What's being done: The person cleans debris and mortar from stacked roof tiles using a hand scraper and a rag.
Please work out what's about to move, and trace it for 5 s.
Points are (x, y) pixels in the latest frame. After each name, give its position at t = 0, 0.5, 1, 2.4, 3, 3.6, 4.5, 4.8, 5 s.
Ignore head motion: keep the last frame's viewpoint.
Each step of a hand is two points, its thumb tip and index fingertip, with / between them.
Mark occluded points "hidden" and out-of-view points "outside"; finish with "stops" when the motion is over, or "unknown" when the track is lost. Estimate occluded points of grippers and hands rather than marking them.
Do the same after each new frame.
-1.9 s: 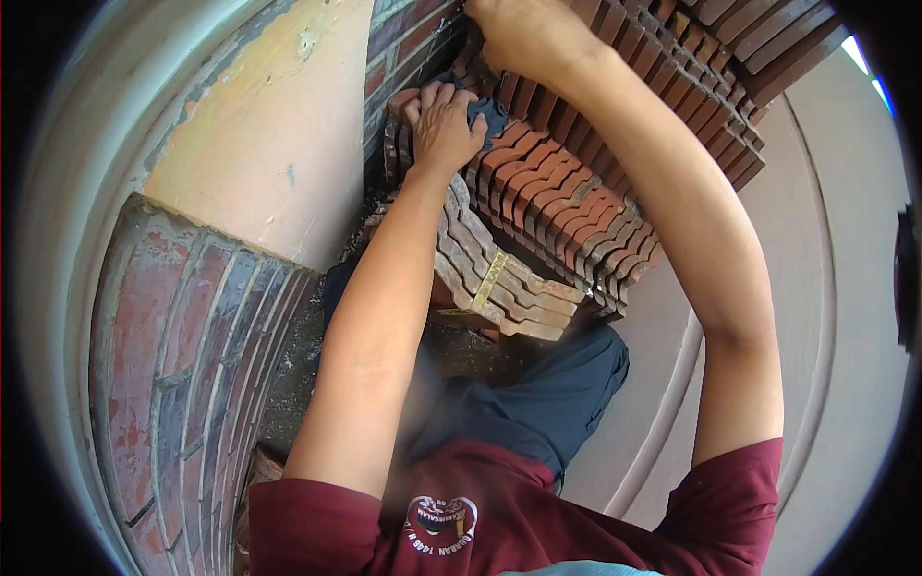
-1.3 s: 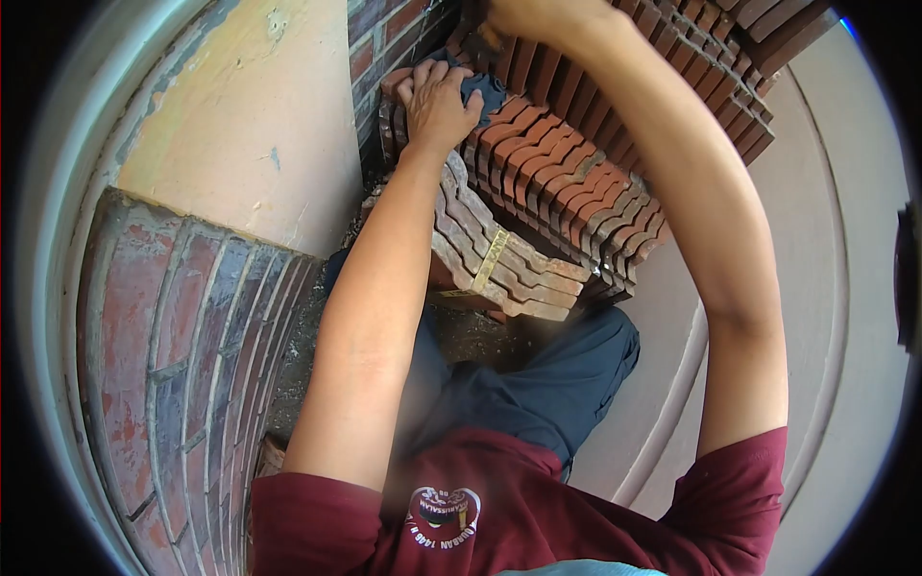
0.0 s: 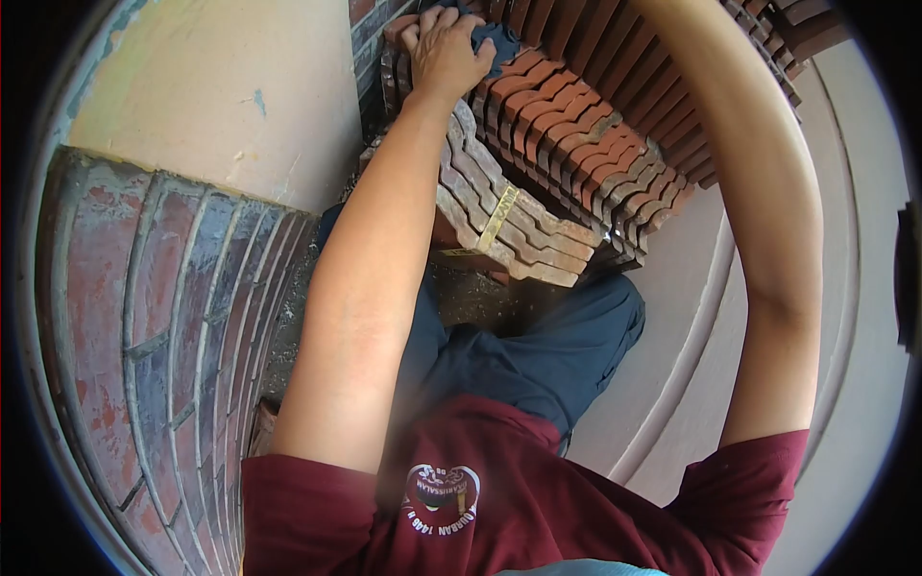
metal scraper with blue-grey handle: hidden hidden hidden (557, 154) (572, 132) (511, 74) (500, 53) (498, 49) (498, 64)
dark blue rag with red stripes: hidden hidden (492, 42) (493, 35) (503, 43) (505, 34) (516, 47) stops

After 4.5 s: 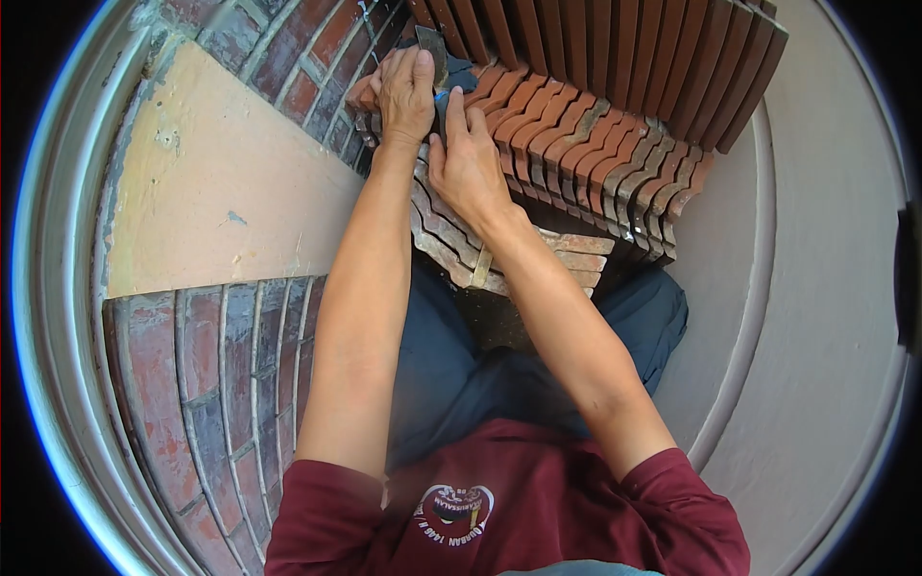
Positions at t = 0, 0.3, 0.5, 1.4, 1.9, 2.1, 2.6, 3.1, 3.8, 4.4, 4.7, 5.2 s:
metal scraper with blue-grey handle: (439, 89) (435, 87) (444, 100) (463, 99) (470, 84) (464, 77) (471, 79) (473, 79) (467, 76) (467, 69) (458, 73) (466, 60)
dark blue rag with red stripes: (458, 75) (458, 75) (460, 78) (442, 79) (439, 80) (439, 82) (445, 82) (446, 82) (447, 80) (450, 80) (441, 80) (443, 75)
left hand: (424, 55)/(429, 58) (421, 55)/(427, 61) (430, 58)/(427, 68) (430, 66)/(426, 52) (442, 69)/(436, 44) (442, 69)/(436, 44) (442, 69)/(437, 42) (442, 69)/(437, 41) (442, 70)/(438, 44) (440, 68)/(432, 42) (440, 66)/(416, 37) (441, 67)/(421, 48)
right hand: (439, 138)/(460, 93) (435, 138)/(456, 90) (444, 148)/(462, 98) (474, 133)/(480, 101) (482, 112)/(480, 96) (478, 105)/(475, 88) (484, 105)/(481, 91) (485, 105)/(482, 91) (487, 97)/(484, 81) (484, 81)/(483, 75) (475, 86)/(475, 73) (479, 79)/(475, 65)

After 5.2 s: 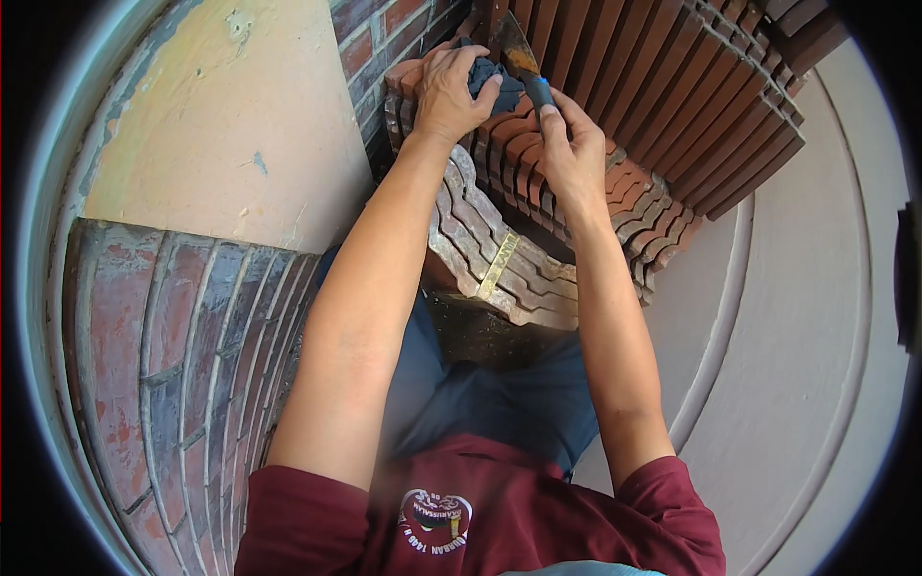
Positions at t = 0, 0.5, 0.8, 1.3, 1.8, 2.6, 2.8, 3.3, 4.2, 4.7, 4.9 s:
metal scraper with blue-grey handle: (534, 81) (540, 79) (539, 74) (526, 63) (581, 162) (579, 165) (577, 164) (575, 167) (524, 113) (495, 85) (500, 79)
dark blue rag with red stripes: (496, 85) (496, 86) (496, 87) (495, 85) (495, 85) (518, 14) (505, 76) (486, 70) (481, 80) (495, 95) (499, 91)
left hand: (496, 77)/(484, 52) (496, 80)/(488, 58) (496, 81)/(488, 60) (496, 81)/(488, 60) (482, 60)/(472, 55) outside (498, 55)/(488, 49) (463, 59)/(469, 41) (468, 51)/(476, 58) (495, 61)/(488, 65) (498, 64)/(490, 65)
right hand: (544, 103)/(538, 87) (554, 102)/(543, 89) (556, 94)/(547, 81) (546, 86)/(541, 77) (578, 195)/(580, 177) (577, 196)/(585, 177) (575, 194)/(581, 176) (572, 202)/(591, 174) (525, 149)/(543, 111) (477, 142)/(502, 101) (475, 137)/(504, 95)

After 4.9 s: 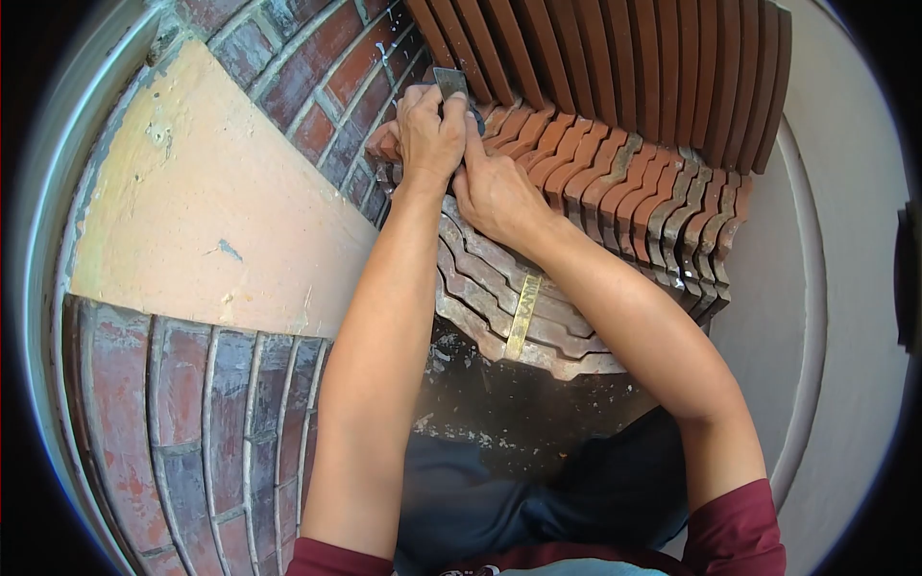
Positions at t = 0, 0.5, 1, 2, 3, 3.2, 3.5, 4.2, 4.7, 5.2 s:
metal scraper with blue-grey handle: (464, 107) (464, 103) (460, 100) (450, 105) (459, 103) (460, 108) (457, 103) (461, 104) (481, 113) (492, 105)
dark blue rag with red stripes: (474, 121) (475, 119) (474, 118) (470, 121) (479, 118) (479, 121) (478, 117) (478, 119) (467, 139) (479, 125)
left hand: (458, 93)/(456, 99) (453, 88)/(452, 89) (444, 87)/(446, 88) (435, 88)/(432, 89) (447, 90)/(440, 97) (445, 92)/(438, 105) (443, 89)/(441, 99) (447, 88)/(436, 104) (455, 93)/(429, 88) (458, 98)/(443, 87)
right hand: (462, 175)/(477, 122) (461, 166)/(476, 119) (455, 164)/(472, 118) (450, 163)/(467, 120) (463, 160)/(475, 115) (462, 162)/(474, 119) (463, 160)/(475, 115) (471, 161)/(474, 111) (488, 140)/(507, 118) (501, 114)/(516, 107)

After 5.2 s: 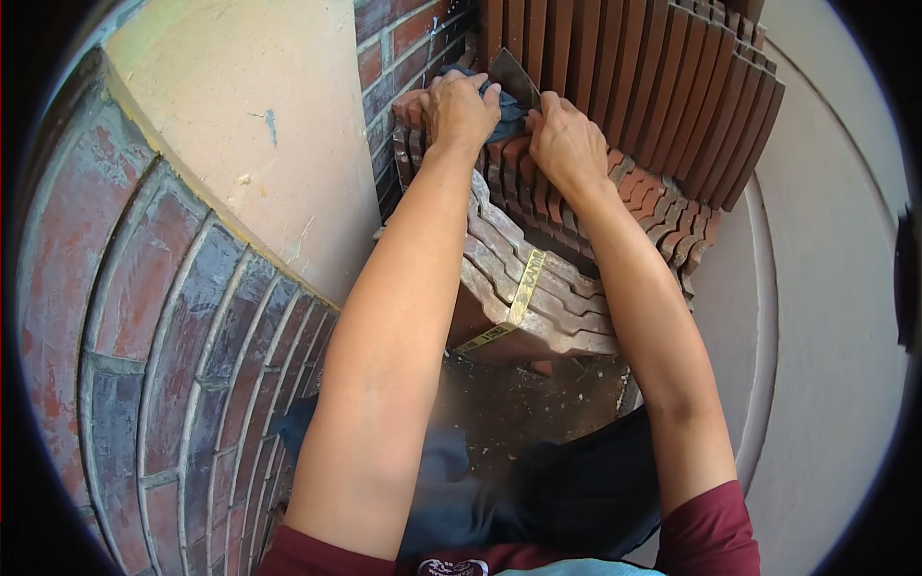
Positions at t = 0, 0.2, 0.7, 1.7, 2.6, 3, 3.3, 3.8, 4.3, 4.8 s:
metal scraper with blue-grey handle: (530, 98) (540, 84) (541, 82) (571, 102) (553, 104) (545, 89) (522, 88) (588, 59) (633, 78) (644, 82)
dark blue rag with red stripes: (504, 115) (507, 112) (510, 112) (501, 86) (496, 86) (499, 90) (497, 103) (511, 98) (530, 24) (536, 53)
left hand: (495, 86)/(481, 74) (494, 87)/(480, 76) (494, 87)/(482, 79) (484, 74)/(478, 67) (472, 80)/(479, 58) (481, 72)/(478, 65) (479, 57)/(474, 61) (501, 91)/(502, 77) (522, 15)/(515, 8) (530, 35)/(517, 29)
right hand: (537, 107)/(548, 106) (546, 101)/(555, 98) (550, 97)/(559, 91) (571, 107)/(579, 102) (564, 125)/(561, 105) (547, 102)/(550, 94) (526, 114)/(526, 83) (582, 72)/(586, 51) (627, 79)/(633, 62) (638, 84)/(640, 68)

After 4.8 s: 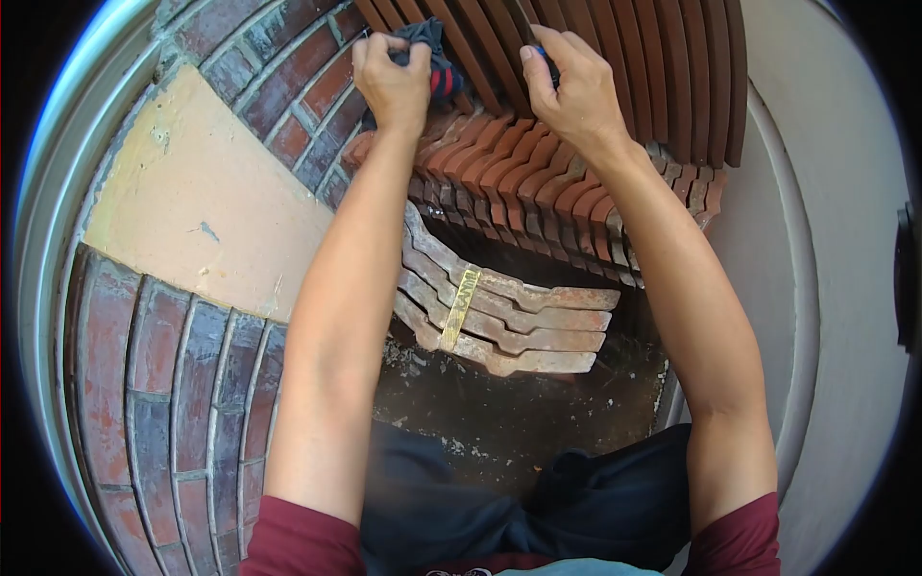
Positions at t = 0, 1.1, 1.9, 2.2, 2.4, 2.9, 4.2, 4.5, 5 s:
metal scraper with blue-grey handle: (536, 46) (454, 75) (464, 91) (468, 107) (453, 52) (513, 89) outside outside outside
dark blue rag with red stripes: (434, 63) (422, 71) (444, 95) (450, 104) (428, 61) (467, 123) (457, 127) (435, 120) (437, 118)
left hand: (420, 49)/(404, 50) (413, 53)/(406, 51) (436, 72)/(427, 67) (443, 82)/(433, 77) (418, 42)/(409, 37) (444, 94)/(435, 93) (425, 113)/(424, 104) (417, 104)/(400, 105) (439, 117)/(411, 104)
right hand: (527, 52)/(527, 32) (457, 94)/(468, 92) (466, 106)/(478, 108) (468, 122)/(480, 119) (454, 75)/(469, 76) (511, 96)/(529, 102) (572, 5)/(580, 21) outside/(567, 6) outside

